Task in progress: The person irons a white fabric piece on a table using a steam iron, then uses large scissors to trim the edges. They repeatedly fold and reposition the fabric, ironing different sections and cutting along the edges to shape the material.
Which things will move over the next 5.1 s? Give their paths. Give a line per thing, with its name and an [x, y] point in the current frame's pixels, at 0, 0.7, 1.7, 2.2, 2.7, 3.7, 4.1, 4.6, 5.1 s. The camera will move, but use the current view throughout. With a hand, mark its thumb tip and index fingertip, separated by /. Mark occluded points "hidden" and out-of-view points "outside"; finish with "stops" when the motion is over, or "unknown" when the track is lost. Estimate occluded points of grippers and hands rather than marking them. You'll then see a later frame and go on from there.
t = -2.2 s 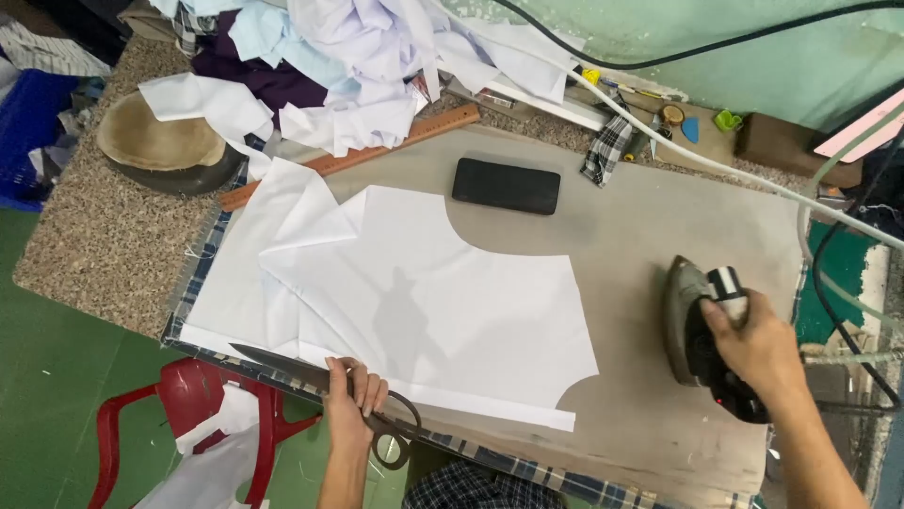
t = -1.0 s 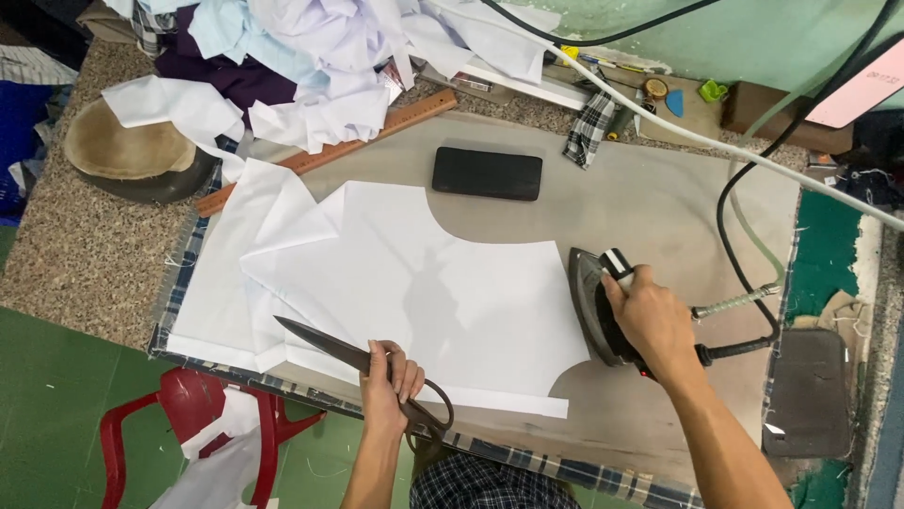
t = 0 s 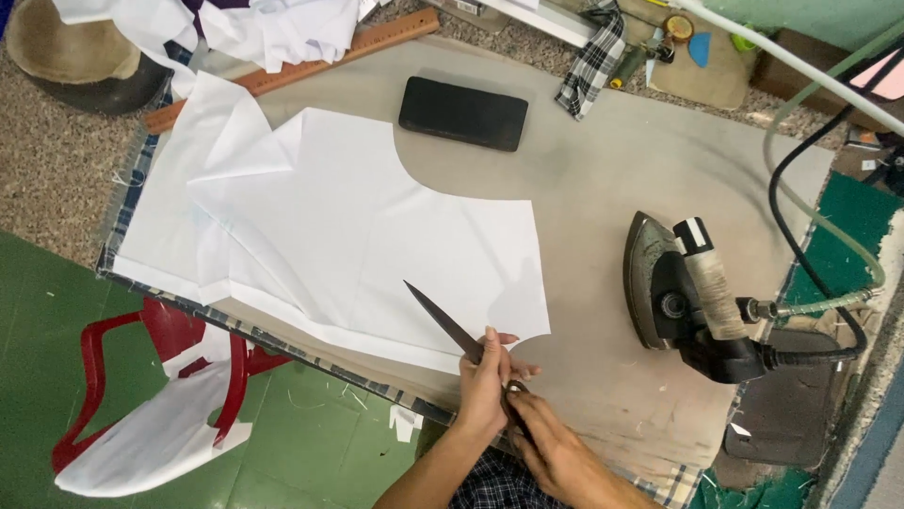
large dark scissors: [477, 353] [588, 434] [566, 403] [558, 391] [557, 388] [553, 363] [550, 344] [548, 337] [546, 316]
left hand: [489, 330]/[516, 349] [532, 368]/[516, 318] [538, 328]/[540, 323] stops
right hand: [515, 440]/[508, 394] [600, 491]/[597, 468] [571, 457]/[555, 455] [556, 443]/[551, 445] [553, 444]/[550, 452] [547, 413]/[543, 415] [550, 395]/[551, 379] [543, 393]/[543, 395] [540, 364]/[542, 359]

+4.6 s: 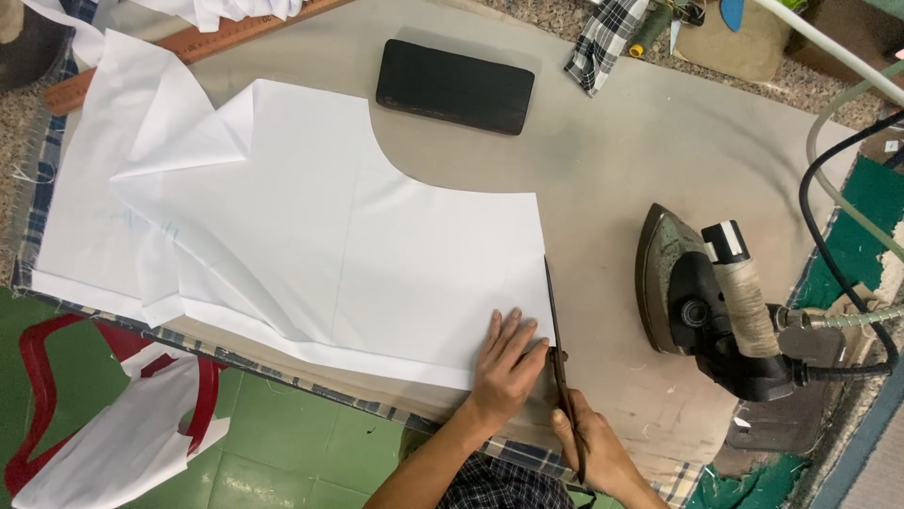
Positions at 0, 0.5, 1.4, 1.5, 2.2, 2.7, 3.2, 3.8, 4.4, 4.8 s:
steam iron: [712, 303] [712, 303] [712, 303] [712, 303] [712, 303] [712, 303] [712, 303] [698, 295] [721, 212] [721, 199]
large dark scissors: [559, 359] [559, 339] [555, 315] [554, 312] [551, 298] [602, 258] [581, 124] [583, 139] [583, 139] [582, 80]
left hand: [546, 345]/[546, 342] [546, 348]/[546, 343] [544, 349]/[543, 344] [544, 349]/[544, 343] [542, 346]/[539, 347] [552, 350]/[548, 350] [408, 432]/[401, 423] [376, 449]/[372, 439] [351, 449]/[347, 442] [357, 458]/[351, 450]
right hand: [550, 411]/[547, 407] [549, 385]/[546, 369] [545, 360]/[539, 354] [543, 359]/[538, 355] [543, 344]/[539, 352] [579, 314]/[577, 296] [572, 181]/[594, 138] [689, 280]/[719, 249] [788, 184]/[805, 171] [553, 179]/[557, 138]

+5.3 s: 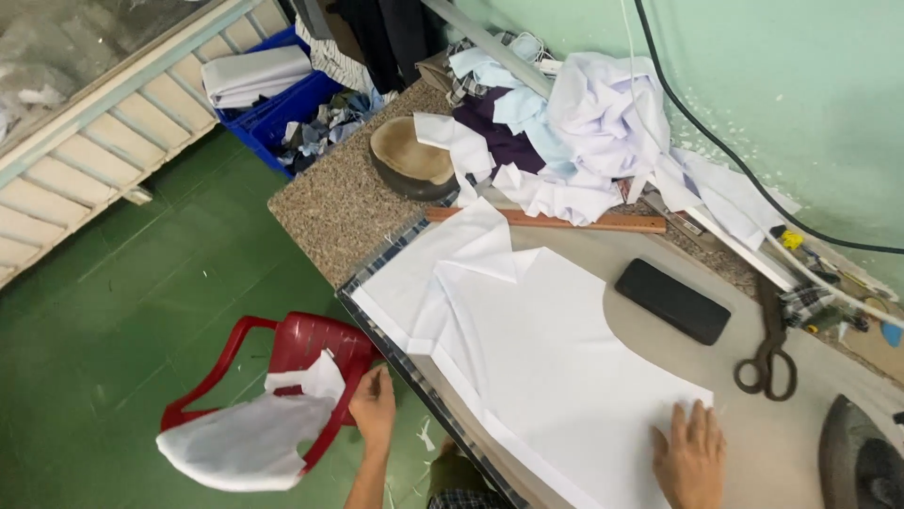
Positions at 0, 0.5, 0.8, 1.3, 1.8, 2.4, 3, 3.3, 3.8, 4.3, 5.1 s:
white fabric shirt panel: [530, 361] [542, 361] [530, 356] [569, 377] [600, 406] [693, 379] [635, 354] [598, 352] [591, 359] [605, 347] [587, 362]
left hand: [383, 373]/[382, 367] [370, 301]/[353, 300] [361, 293]/[357, 294] [516, 326]/[517, 318] [556, 445]/[557, 420] [494, 281]/[513, 255] [418, 249]/[418, 249] [413, 288]/[419, 283] [417, 312]/[426, 292] [420, 294]/[426, 262] [405, 333]/[412, 299]
right hand: [656, 429]/[679, 404] [637, 475]/[664, 463] outside [650, 464]/[676, 445] [681, 505]/[675, 498] outside outside outside outside outside outside

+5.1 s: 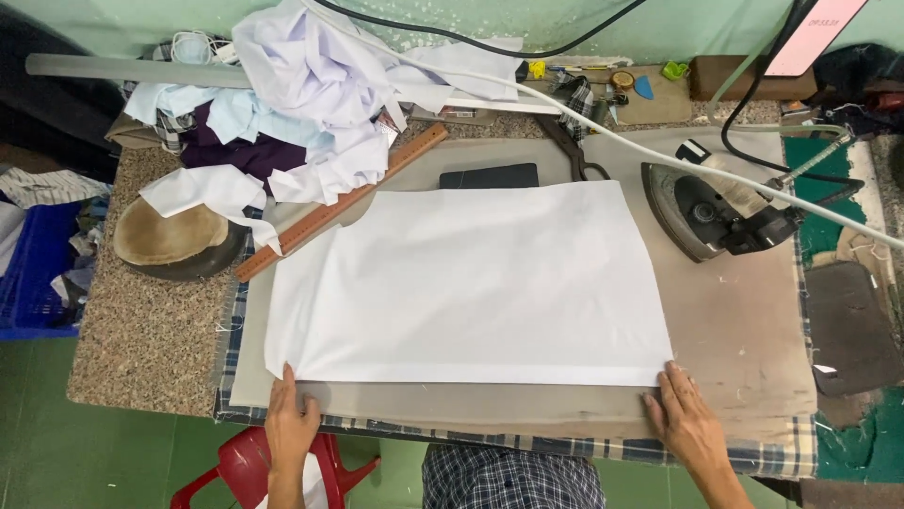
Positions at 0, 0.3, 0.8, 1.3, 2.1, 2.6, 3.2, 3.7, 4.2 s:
steam iron: [710, 208] [710, 208] [710, 208] [710, 208] [710, 208] [670, 267] [627, 331] [410, 381] [581, 375]
left hand: [306, 399]/[286, 366] [300, 394]/[264, 384] [467, 388]/[448, 349] [425, 384]/[402, 348] [436, 379]/[400, 348] [650, 430]/[649, 376] [348, 378]/[312, 358] [386, 340]/[364, 309] [390, 339]/[368, 309]
right hand: [645, 404]/[660, 375] [652, 408]/[675, 363] [513, 388]/[495, 360] [521, 394]/[507, 370] [712, 257]/[762, 212] unknown

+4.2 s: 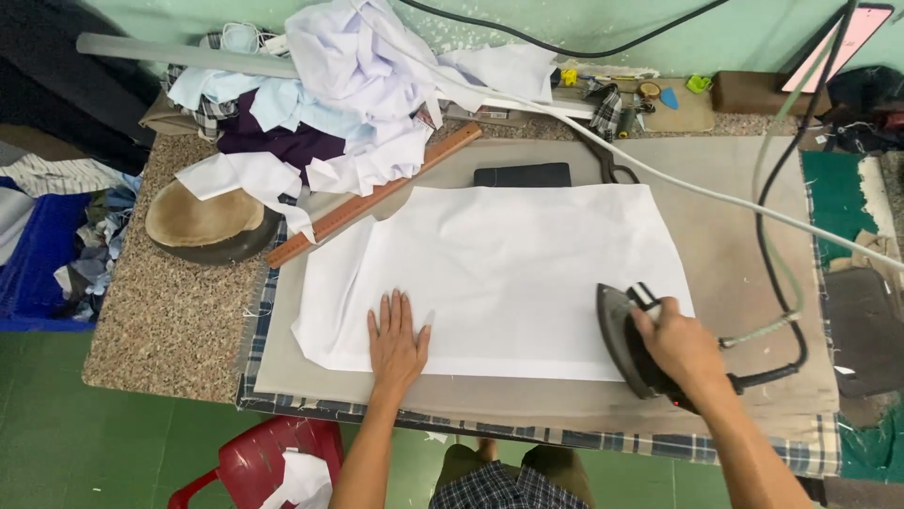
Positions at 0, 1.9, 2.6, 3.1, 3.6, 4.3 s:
steam iron: [646, 346] [659, 261] [468, 372] [533, 370] [595, 375] [595, 372]
left hand: [428, 325]/[406, 296] [488, 395]/[451, 380] [542, 417]/[506, 408] [710, 392]/[663, 361] [736, 467]/[691, 443] [790, 384]/[734, 363]
right hand: [635, 315]/[663, 318] [655, 265]/[659, 240] [438, 397]/[447, 363] [499, 391]/[510, 364] [569, 392]/[563, 366] [574, 391]/[556, 369]

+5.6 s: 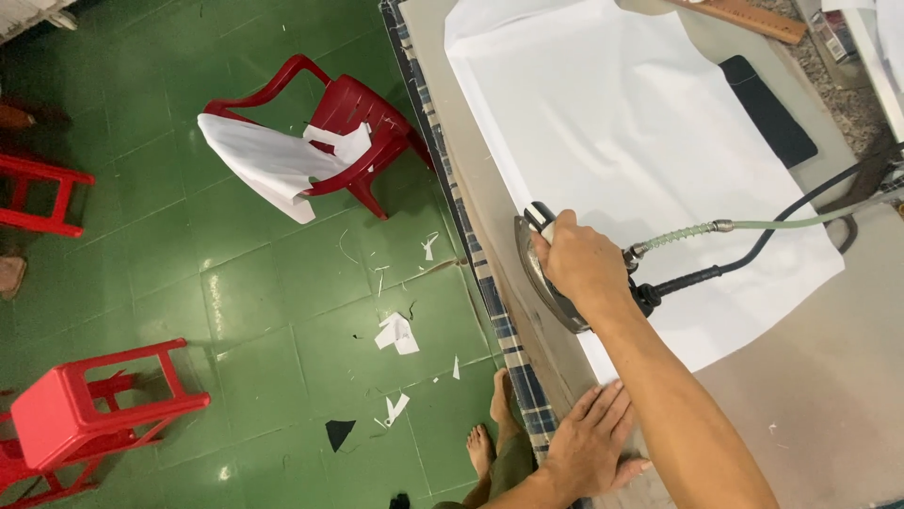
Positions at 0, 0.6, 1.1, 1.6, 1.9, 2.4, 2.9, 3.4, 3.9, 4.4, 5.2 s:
steam iron: [569, 271] [612, 350] [615, 359] [633, 352] [628, 354] [631, 363] [626, 365] [631, 355] [563, 221] [585, 261] [776, 503]
flat black rectangular block: [768, 112] [768, 112] [768, 112] [768, 112] [768, 112] [803, 105] [717, 103] [511, 181] [480, 62] [486, 93] [701, 359]
left hand: [649, 462]/[637, 396] outside/[631, 480] outside/[596, 505] [581, 270]/[594, 249] [732, 165]/[734, 137] [784, 135]/[843, 105] [693, 133]/[762, 97] [499, 202]/[536, 179] [484, 79]/[494, 40] [483, 118]/[511, 88] [693, 392]/[738, 369]
right hand: [535, 235]/[564, 245] [587, 319]/[622, 330] [586, 329]/[622, 339] [582, 325]/[607, 327] [570, 332]/[608, 325] [595, 349]/[609, 328] [579, 364]/[606, 331] [575, 343]/[610, 330] [522, 198]/[550, 192] [545, 233]/[571, 244] [827, 478]/outside

